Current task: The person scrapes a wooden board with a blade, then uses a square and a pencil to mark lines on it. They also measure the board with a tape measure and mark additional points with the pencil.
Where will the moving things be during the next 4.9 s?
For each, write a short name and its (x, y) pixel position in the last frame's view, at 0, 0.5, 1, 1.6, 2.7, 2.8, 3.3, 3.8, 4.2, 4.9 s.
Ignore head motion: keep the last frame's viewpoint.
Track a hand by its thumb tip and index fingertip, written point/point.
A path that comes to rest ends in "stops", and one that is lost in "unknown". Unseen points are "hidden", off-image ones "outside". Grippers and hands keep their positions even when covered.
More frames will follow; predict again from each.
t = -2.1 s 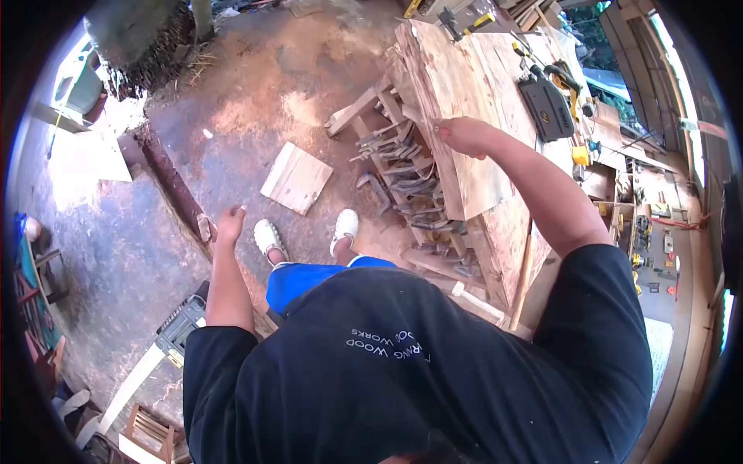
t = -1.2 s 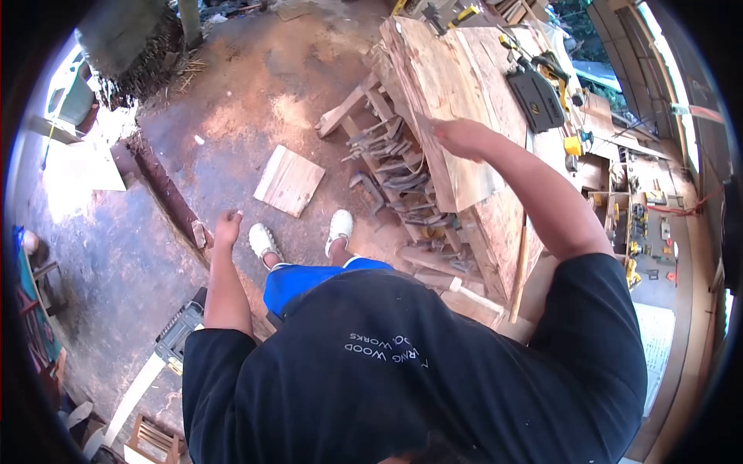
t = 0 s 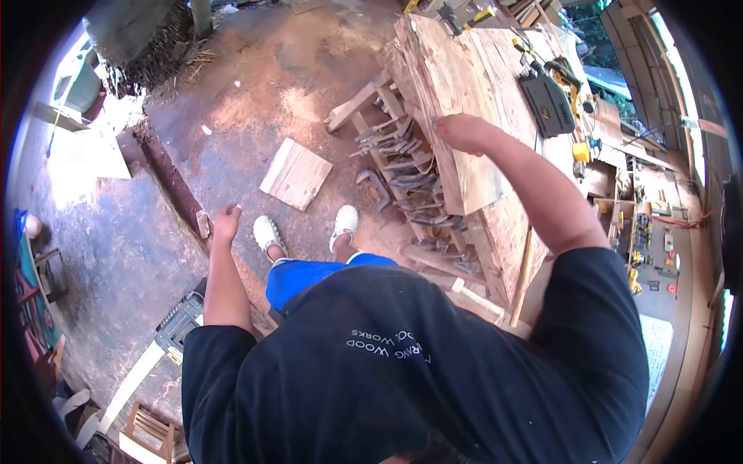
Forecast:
small hand saw blade with reddish wooden handle: (439, 125) (450, 134) (457, 138) (440, 128) (454, 141) (455, 140) (446, 136) (436, 163) (463, 148) (512, 180)
left hand: (239, 209)/(234, 206) (244, 211)/(239, 208) (240, 211)/(236, 207) (242, 210)/(237, 207) (245, 212)/(240, 209) (244, 213)/(239, 212) (243, 209)/(238, 206) (246, 207)/(241, 205) (274, 188)/(269, 182) (443, 142)/(435, 131)
right hand: (448, 130)/(442, 128) (459, 143)/(453, 141) (465, 142)/(453, 129) (456, 138)/(450, 139) (466, 147)/(453, 140) (464, 145)/(452, 135) (459, 139)/(451, 139) (443, 165)/(439, 164) (475, 163)/(471, 144) (511, 204)/(517, 180)

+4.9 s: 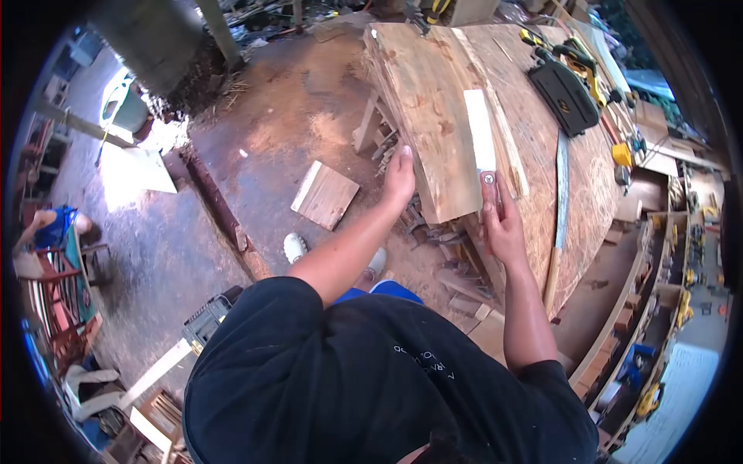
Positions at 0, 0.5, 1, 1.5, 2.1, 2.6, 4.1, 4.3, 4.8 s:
small hand saw blade with reddish wooden handle: (488, 174) (443, 159) (404, 139) (405, 154) (401, 141) (404, 142) (498, 191) (487, 173) (452, 154)
left hand: (406, 143)/(405, 134) (412, 167)/(403, 152) (312, 241)/(311, 234) (257, 264)/(256, 261) (265, 258)/(264, 256) (257, 259)/(256, 257) (360, 168)/(351, 160) (389, 88)/(388, 93) (396, 88)/(391, 88)
right hand: (488, 203)/(497, 175) (463, 192)/(462, 158) (412, 146)/(411, 142) (416, 160)/(414, 154) (401, 145)/(405, 138) (417, 150)/(410, 141) (503, 227)/(508, 198) (491, 213)/(498, 183) (452, 200)/(470, 169)

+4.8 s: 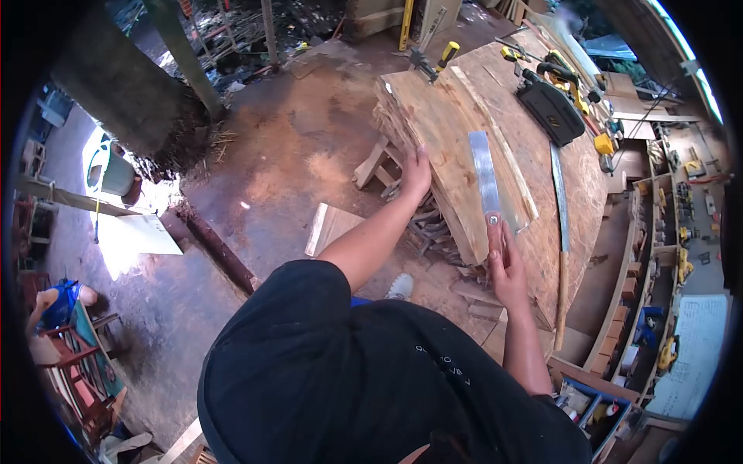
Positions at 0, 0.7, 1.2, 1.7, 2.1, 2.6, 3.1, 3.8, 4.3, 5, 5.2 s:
small hand saw blade with reddish wooden handle: (492, 216) (530, 217) (546, 242) (538, 237) stops
left hand: (422, 146)/(411, 141) (322, 247)/(310, 238) (285, 348)/(272, 339) (291, 344)/(278, 335) (300, 317)/(289, 305) (294, 265)/(287, 259) (318, 235)/(313, 229) (346, 323)/(332, 316) (294, 363)/(289, 361) (149, 294)/(153, 288) (143, 229)/(141, 227)
right hand: (495, 252)/(505, 224) (516, 252)/(532, 233) (543, 254)/(546, 249) (512, 314)/(504, 304) (464, 361)/(463, 362) (474, 319)/(479, 313) (481, 347)/(486, 345) (541, 301)/(533, 288) (454, 297)/(444, 285) (277, 177)/(282, 168) (195, 160)/(198, 155)

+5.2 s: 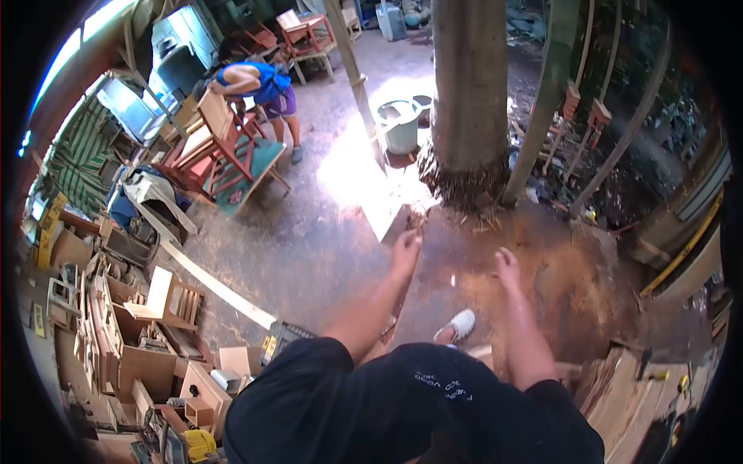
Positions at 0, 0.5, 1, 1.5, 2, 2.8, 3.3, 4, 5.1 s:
metal try square: hidden hidden (677, 407) (677, 407) (683, 384) (690, 321) (592, 287) (534, 422) outside
left hand: (418, 239)/(415, 231) (533, 206)/(530, 194) (588, 189)/(585, 192) (648, 214)/(644, 217) (668, 234)/(663, 235) (688, 336)/(685, 343) (690, 364)/(689, 378) outside (578, 449)/outside
right hand: (496, 253)/(498, 249) (551, 241)/(550, 245) (646, 273)/(644, 274) (684, 345)/(681, 354) (673, 400)/(669, 403) (683, 307)/(683, 314) (583, 249)/(582, 259) (537, 379)/(537, 381) outside

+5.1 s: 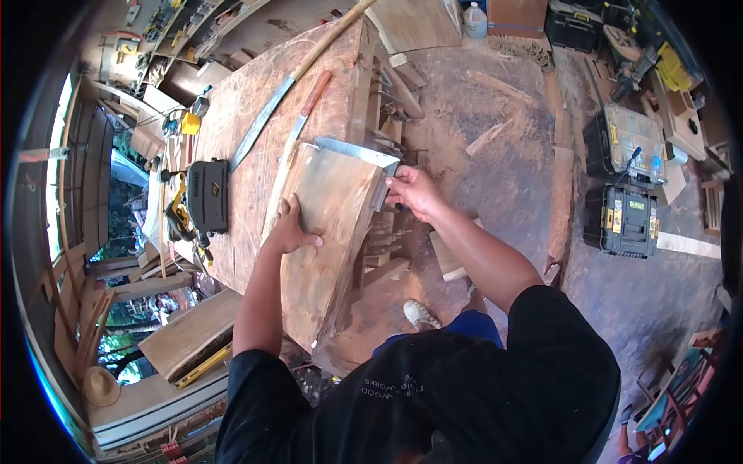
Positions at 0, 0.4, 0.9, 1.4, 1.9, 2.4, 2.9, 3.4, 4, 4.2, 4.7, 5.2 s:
metal try square: (366, 157) (366, 155) (365, 156) (365, 156) (365, 156) (364, 157) (363, 156) (362, 154) (354, 157) (349, 162) stops
right hand: (387, 179)/(384, 179) (388, 180)/(386, 177) (384, 180)/(383, 177) (385, 179)/(385, 178) (384, 180)/(385, 180) (383, 180)/(384, 179) (382, 184)/(382, 186) (380, 181)/(380, 182) (382, 188)/(380, 188) (375, 189)/(373, 191) (372, 192)/(371, 199) (372, 183)/(373, 194)

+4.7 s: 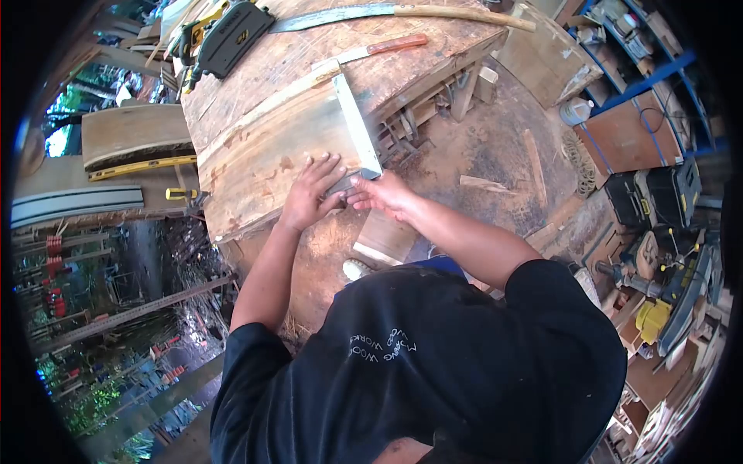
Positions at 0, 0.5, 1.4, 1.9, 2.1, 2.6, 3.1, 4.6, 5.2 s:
metal try square: (359, 133) (359, 138) (357, 133) (356, 136) (357, 134) (356, 135) (352, 137) (347, 140) (294, 60)
right hand: (354, 180)/(349, 180) (361, 172)/(354, 179) (359, 174)/(352, 182) (370, 177)/(367, 186) (371, 176)/(368, 186) (372, 175)/(370, 186) (374, 173)/(373, 182) (368, 175)/(367, 183) (313, 69)/(317, 79)

